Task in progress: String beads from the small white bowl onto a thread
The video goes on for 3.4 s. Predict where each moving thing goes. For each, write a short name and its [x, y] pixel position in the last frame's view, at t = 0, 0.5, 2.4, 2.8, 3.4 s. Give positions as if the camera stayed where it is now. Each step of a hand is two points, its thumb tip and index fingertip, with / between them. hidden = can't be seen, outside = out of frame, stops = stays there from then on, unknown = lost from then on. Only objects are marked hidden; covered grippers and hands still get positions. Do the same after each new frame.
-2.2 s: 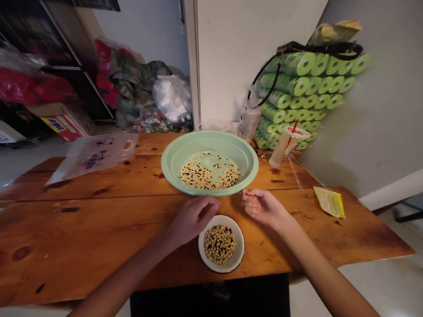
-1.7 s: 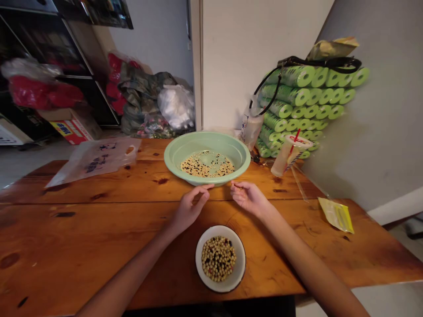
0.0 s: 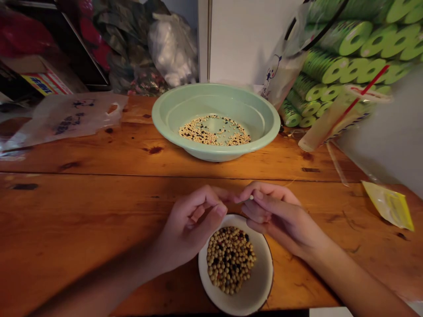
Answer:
left hand: [223, 207]/[223, 219] [221, 204]/[221, 215] [137, 110]/[135, 108] [141, 118]/[139, 116] [139, 119]/[136, 115]
right hand: [251, 193]/[243, 202] [249, 192]/[240, 200] [249, 169]/[243, 181] [246, 172]/[241, 183] [243, 177]/[238, 187]

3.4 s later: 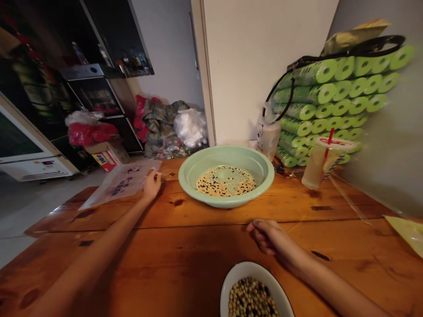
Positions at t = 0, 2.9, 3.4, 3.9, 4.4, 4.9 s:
small dark flat rectangular piece: [172, 174] [172, 174] [180, 184] [194, 200] [225, 236] [241, 246]
left hand: [167, 178]/[165, 175] [165, 161]/[163, 162] unknown
right hand: [251, 221]/[249, 232] [293, 250]/[270, 260] [283, 250]/[263, 256] [271, 237]/[254, 247] [272, 266]/[243, 264] [253, 256]/[247, 245]

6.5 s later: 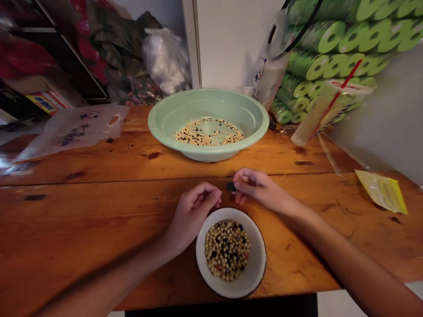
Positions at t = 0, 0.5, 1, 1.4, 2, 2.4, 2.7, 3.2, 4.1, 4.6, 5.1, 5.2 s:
small white bowl of beads: [231, 253] [231, 252] [225, 241] [218, 225] stops
small dark flat rectangular piece: [231, 187] [248, 203] [251, 201] [246, 182] [244, 181] [242, 183] [242, 184] [242, 184] [228, 201] [226, 221] stops
left hand: [222, 192]/[221, 201] [221, 203]/[230, 214] [213, 192]/[219, 203] [204, 178]/[205, 188] [198, 190]/[188, 198] [193, 161]/[180, 175] [217, 131]/[213, 133] [213, 142]/[212, 139] [228, 204]/[227, 201] [228, 217]/[228, 218] [226, 220]/[227, 220] [226, 220]/[228, 220]
right hand: [232, 185]/[236, 184] [245, 203]/[250, 210] [246, 198]/[247, 205] [242, 180]/[245, 184] [242, 184]/[245, 186] [242, 184]/[244, 186] [243, 185]/[244, 187] [245, 187]/[243, 188] [229, 209]/[229, 201] [225, 223]/[222, 216] [224, 221]/[227, 215] [225, 223]/[229, 217]

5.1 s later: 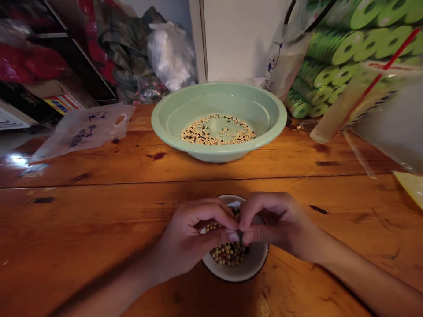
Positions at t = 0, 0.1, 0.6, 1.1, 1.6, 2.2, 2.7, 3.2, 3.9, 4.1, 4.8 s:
small cream bead: hidden hidden hidden hidden hidden hidden [229, 219] [232, 220] [234, 225] [235, 225] [236, 228]
left hand: [241, 237]/[243, 239] [241, 237]/[244, 240] [242, 239]/[244, 246] [239, 237]/[243, 243] [238, 237]/[240, 244] [235, 237]/[242, 246] [230, 220]/[233, 223] [232, 220]/[238, 229] [234, 224]/[235, 236] [236, 226]/[238, 235] [236, 231]/[245, 229]
right hand: [240, 240]/[243, 232] [241, 242]/[246, 236] [243, 243]/[246, 241] [242, 243]/[247, 248] [243, 241]/[247, 240] [247, 246]/[250, 240] [247, 241]/[249, 232] [241, 237]/[247, 231] [239, 230]/[243, 230] [240, 231]/[243, 231] [241, 230]/[245, 234]

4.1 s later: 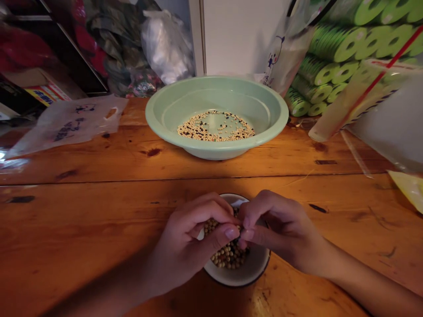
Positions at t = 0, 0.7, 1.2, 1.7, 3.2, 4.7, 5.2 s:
left hand: [239, 229]/[241, 239] [239, 233]/[250, 232] [239, 233]/[244, 240] [240, 233]/[246, 241] [238, 233]/[246, 239] [191, 190]/[182, 196] [178, 197]/[180, 204]
right hand: [242, 234]/[247, 234] [243, 232]/[249, 237] [242, 234]/[246, 239] [244, 231]/[248, 231] [247, 225]/[252, 224] [252, 176]/[249, 171] [252, 177]/[247, 173]

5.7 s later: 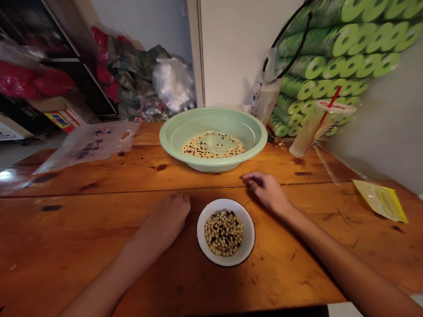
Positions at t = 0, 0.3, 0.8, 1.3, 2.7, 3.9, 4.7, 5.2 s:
right hand: [250, 183]/[242, 180] [248, 183]/[240, 183] [249, 184]/[243, 188] [240, 192]/[235, 199] [239, 192]/[232, 196] stops

